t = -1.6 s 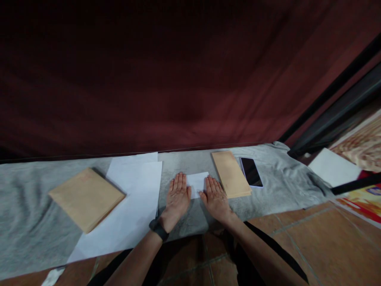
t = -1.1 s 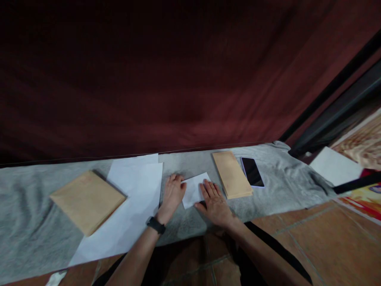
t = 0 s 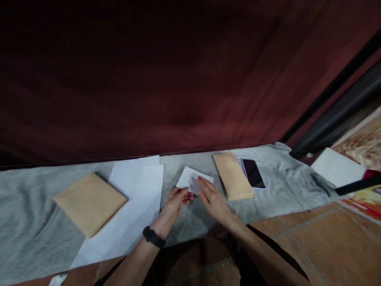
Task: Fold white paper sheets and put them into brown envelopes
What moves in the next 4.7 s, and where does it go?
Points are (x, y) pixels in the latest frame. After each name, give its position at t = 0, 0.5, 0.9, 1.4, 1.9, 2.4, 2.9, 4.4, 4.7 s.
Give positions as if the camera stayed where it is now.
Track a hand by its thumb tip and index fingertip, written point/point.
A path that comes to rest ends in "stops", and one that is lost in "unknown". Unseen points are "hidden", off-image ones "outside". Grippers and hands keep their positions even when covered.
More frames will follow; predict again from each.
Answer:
folded white paper sheet: (195, 181) (194, 181) (202, 174) (195, 190) (196, 189) (196, 188) (196, 192) stops
brown envelope: (90, 203) (90, 203) (90, 203) (90, 203) (90, 203) (90, 203) (90, 203) (88, 201) (82, 200)
left hand: (192, 188)/(189, 192) (190, 186)/(190, 192) (193, 186)/(191, 184) (183, 190)/(183, 187) (200, 203)/(195, 186) (192, 206)/(192, 190) (187, 212)/(179, 197) (104, 221)/(100, 230) (102, 217)/(99, 225)
right hand: (200, 193)/(197, 179) (203, 198)/(203, 185) (204, 186)/(196, 188) (210, 187)/(211, 187) (210, 192)/(208, 188) (197, 204)/(195, 190) (203, 198)/(205, 184) (194, 202)/(194, 188) (194, 202)/(194, 188)

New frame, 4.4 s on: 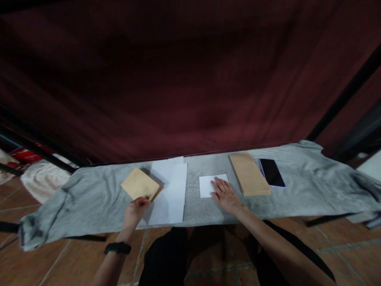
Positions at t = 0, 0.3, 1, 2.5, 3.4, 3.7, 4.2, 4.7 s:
brown envelope: (140, 185) (137, 184) (157, 187) (156, 186) stops
left hand: (149, 199)/(147, 205) (148, 195)/(147, 201) (178, 188)/(180, 183) (189, 184)/(184, 177) (206, 187)/(203, 177) (205, 187)/(201, 176) (204, 192)/(203, 181) (200, 193)/(201, 179)
right hand: (213, 194)/(212, 183) (213, 194)/(212, 183) (212, 194)/(212, 183) (214, 192)/(211, 182) (217, 188)/(220, 177) (216, 190)/(216, 178) (220, 193)/(219, 181) (226, 193)/(225, 181)

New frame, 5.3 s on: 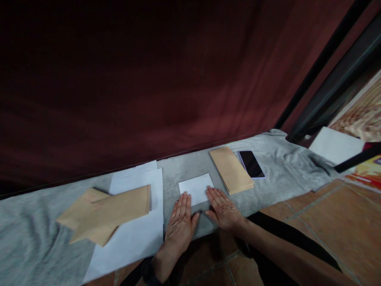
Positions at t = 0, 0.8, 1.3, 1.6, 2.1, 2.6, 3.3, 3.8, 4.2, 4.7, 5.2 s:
left hand: (195, 214)/(190, 197) (191, 196)/(190, 182) (194, 198)/(186, 185) (192, 202)/(185, 187) (187, 208)/(187, 191) (182, 199)/(189, 193) (179, 194)/(177, 182) (179, 194)/(180, 187) (197, 198)/(192, 185) (192, 200)/(183, 187) (190, 205)/(179, 194)
right hand: (207, 211)/(206, 193) (197, 192)/(196, 180) (203, 191)/(204, 177) (205, 191)/(206, 178) (203, 205)/(199, 190) (210, 194)/(201, 188) (209, 185)/(208, 179) (195, 201)/(190, 189) (198, 200)/(191, 189) (202, 198)/(201, 184) (207, 198)/(207, 183)

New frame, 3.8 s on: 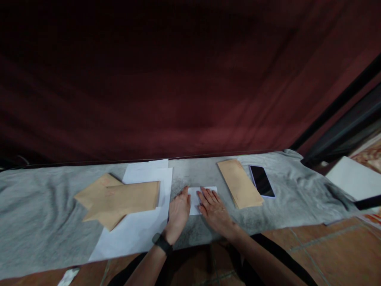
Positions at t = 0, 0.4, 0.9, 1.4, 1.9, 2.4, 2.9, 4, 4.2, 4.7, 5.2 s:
left hand: (187, 195)/(188, 189) (203, 204)/(200, 190) (197, 204)/(191, 190) (195, 209)/(185, 196) (203, 227)/(196, 207) (196, 227)/(191, 210) (199, 215)/(197, 198) (195, 204)/(189, 191) (196, 205)/(188, 192) (195, 206)/(189, 192) (199, 216)/(193, 199)
right hand: (201, 206)/(198, 193) (204, 206)/(198, 193) (208, 204)/(209, 190) (213, 205)/(215, 191) (211, 210)/(212, 196) (212, 222)/(213, 203) (215, 220)/(215, 204) (206, 205)/(208, 190) (207, 205)/(210, 190) (202, 217)/(201, 200) (208, 217)/(211, 199)

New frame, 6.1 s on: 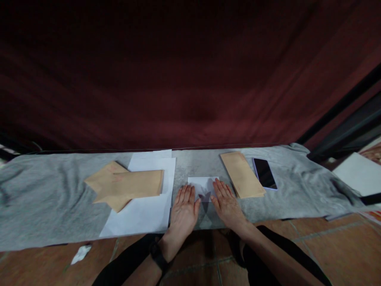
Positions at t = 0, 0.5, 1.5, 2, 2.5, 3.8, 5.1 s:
left hand: (199, 201)/(194, 188) (197, 196)/(196, 182) (196, 193)/(190, 180) (194, 194)/(188, 181) (201, 208)/(198, 191) (211, 224)/(203, 203) (198, 204)/(193, 189)
right hand: (212, 198)/(213, 183) (202, 194)/(203, 182) (208, 194)/(213, 179) (215, 195)/(217, 180) (206, 211)/(205, 194) (198, 202)/(192, 192) (203, 193)/(207, 179)

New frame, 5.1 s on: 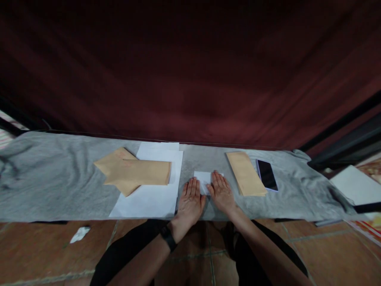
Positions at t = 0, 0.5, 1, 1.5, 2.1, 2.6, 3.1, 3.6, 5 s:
left hand: (203, 197)/(199, 182) (203, 190)/(201, 175) (202, 189)/(198, 175) (202, 199)/(203, 185) (198, 203)/(200, 189) (197, 200)/(195, 187) (203, 187)/(206, 175) (201, 184)/(198, 171) (205, 199)/(206, 183)
right hand: (208, 186)/(212, 174) (213, 189)/(219, 177) (217, 197)/(224, 186) (218, 202)/(225, 190) (204, 204)/(205, 190) (217, 202)/(222, 191) (209, 183)/(209, 175) (216, 185)/(222, 175) (210, 187)/(211, 176)

